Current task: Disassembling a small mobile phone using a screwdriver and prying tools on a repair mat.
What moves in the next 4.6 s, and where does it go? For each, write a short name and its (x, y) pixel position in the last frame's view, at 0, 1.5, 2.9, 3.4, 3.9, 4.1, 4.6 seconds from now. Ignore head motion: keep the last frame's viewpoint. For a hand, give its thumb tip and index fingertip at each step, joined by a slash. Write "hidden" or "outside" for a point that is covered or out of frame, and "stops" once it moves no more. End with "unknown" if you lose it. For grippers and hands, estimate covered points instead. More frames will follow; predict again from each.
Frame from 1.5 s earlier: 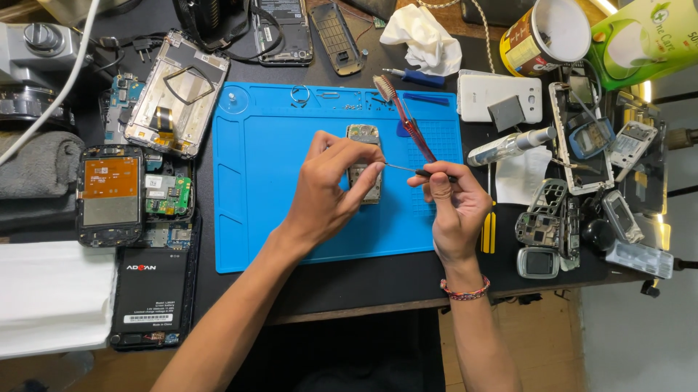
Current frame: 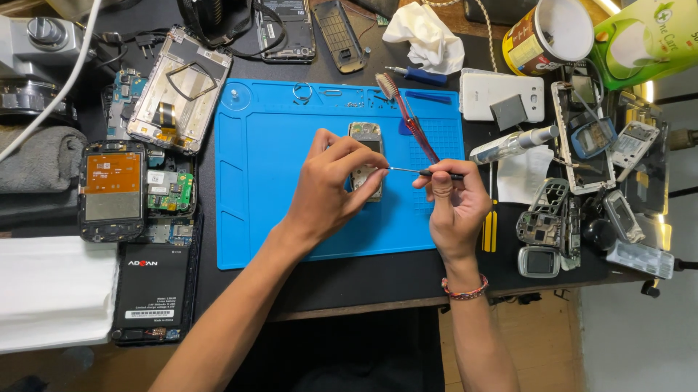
small black precision screwdriver: (428, 173) (417, 183) (381, 174) (392, 173) hidden hidden hidden
left hand: (382, 167)/(383, 168) (370, 174)/(381, 176) (350, 158)/(354, 145) stops
right hand: (438, 168)/(430, 170) (418, 182)/(416, 181) (378, 171)/(396, 174) (383, 175)/(396, 166) (385, 169)/(394, 173) (373, 169)/(392, 164) (381, 169)/(401, 163)

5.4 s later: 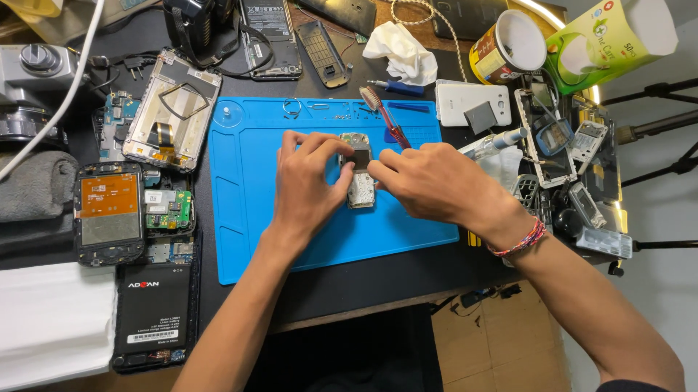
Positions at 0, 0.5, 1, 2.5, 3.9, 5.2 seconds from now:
small black precision screwdriver: hidden (391, 176) hidden hidden hidden (255, 111)
left hand: (346, 164)/(352, 156) (347, 164)/(351, 156) (348, 166)/(351, 155) (355, 171)/(352, 150) (284, 150)/(285, 133) (286, 141)/(286, 131)
right hand: (377, 177)/(391, 178) (384, 177)/(397, 169) (388, 166)/(398, 184) (396, 183)/(399, 195) (303, 123)/(306, 119) (292, 115)/(305, 112)

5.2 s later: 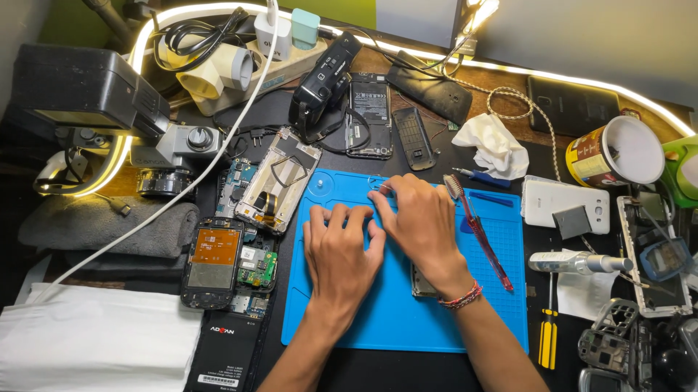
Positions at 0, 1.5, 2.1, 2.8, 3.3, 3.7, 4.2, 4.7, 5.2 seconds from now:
small black precision screwdriver: (342, 186) hidden (405, 199) (462, 264) (487, 278) (494, 280) (491, 284) (497, 315) (488, 311)
left hand: (366, 225)/(369, 216) (367, 228)/(369, 227) (370, 228)/(373, 226) (393, 230)/(396, 234) (405, 242)/(423, 237) (440, 266)/(448, 271) (434, 262)/(439, 265) (405, 251)/(412, 249) (400, 252)/(404, 250)
right hand: (375, 196)/(388, 194) (380, 201)/(384, 197) (401, 198)/(407, 195) (439, 260)/(443, 264) (456, 270)/(457, 272) (462, 272)/(460, 269) (460, 272)/(458, 269) (460, 290)/(456, 295) (456, 290)/(455, 292)

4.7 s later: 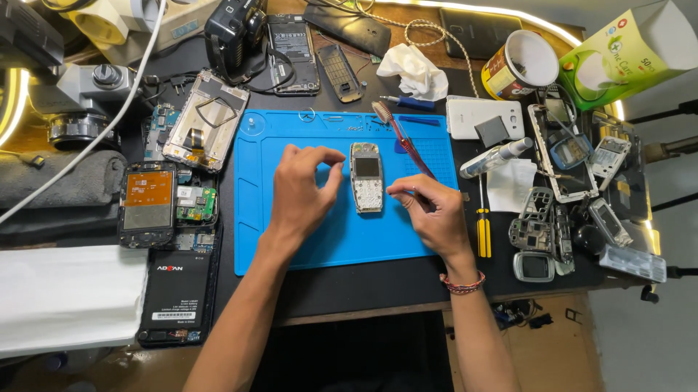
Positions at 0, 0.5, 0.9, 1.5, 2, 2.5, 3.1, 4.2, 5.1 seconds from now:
small black precision screwdriver: (424, 201) (417, 201) (412, 210) (409, 214) (407, 216) (411, 207) (403, 210) (384, 208) (382, 151)
left hand: (339, 165)/(344, 161) (335, 169)/(338, 165) (362, 185)/(362, 185) (360, 183)/(360, 181) (360, 181)/(359, 181) (362, 189)/(373, 181) (352, 188)/(368, 172) (314, 168)/(328, 164) (295, 167)/(311, 162)
right hand: (390, 189)/(387, 192) (388, 190)/(387, 191) (381, 197)/(376, 191) (382, 196)/(376, 199) (380, 200)/(374, 203) (385, 194)/(382, 184) (373, 197)/(373, 197) (357, 203)/(355, 202) (364, 153)/(357, 148)

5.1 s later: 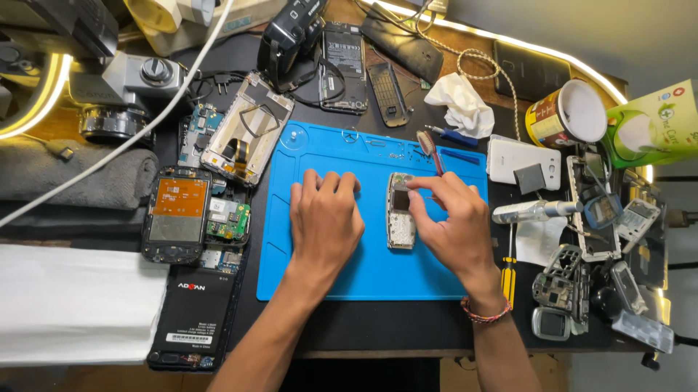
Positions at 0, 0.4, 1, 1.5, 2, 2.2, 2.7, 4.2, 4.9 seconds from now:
small black precision screwdriver: (434, 196) (412, 182) (380, 161) (355, 144) (371, 143) (372, 141) (355, 149) (345, 159) (346, 160)
left hand: (337, 195)/(354, 192) (339, 197)/(349, 190) (339, 193)/(353, 186) (339, 196)/(351, 188) (340, 193)/(354, 186) (339, 193)/(355, 187) (344, 194)/(356, 189) (354, 195)/(363, 188) (354, 197)/(366, 190)
right hand: (413, 194)/(407, 188) (365, 141)/(357, 132) (358, 139)/(363, 139) (349, 132)/(352, 139) (368, 140)/(356, 138) (358, 144)/(356, 137) (360, 148)/(359, 145) (353, 151)/(361, 145) (351, 148)/(359, 143)

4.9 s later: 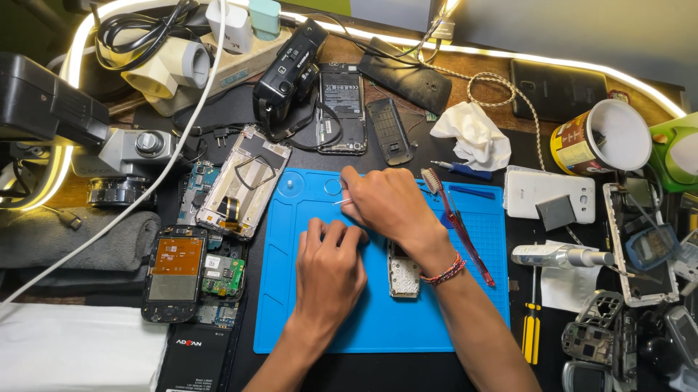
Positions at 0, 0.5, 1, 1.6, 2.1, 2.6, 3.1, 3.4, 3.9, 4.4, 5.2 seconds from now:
small black precision screwdriver: (344, 203) (435, 230) (454, 244) (486, 255) (476, 243) (464, 244) (447, 245) (455, 246) (459, 246) (460, 246) (464, 251)
left hand: (348, 247)/(360, 240) (373, 257)/(390, 257) (403, 257)/(410, 264) (400, 257)/(407, 264) (400, 270)/(416, 242) (405, 270)/(414, 243) (406, 270)/(415, 243) (405, 270)/(413, 245) (399, 264)/(404, 247) (398, 265)/(402, 250) (402, 264)/(408, 258)
right hand: (349, 191)/(357, 185) (424, 232)/(431, 224) (452, 241)/(452, 243) (461, 241)/(464, 242) (446, 228)/(442, 227) (438, 226)/(430, 223) (434, 232)/(424, 221) (432, 228)/(429, 218) (432, 231)/(430, 225) (433, 232)/(426, 228) (440, 236)/(443, 238)

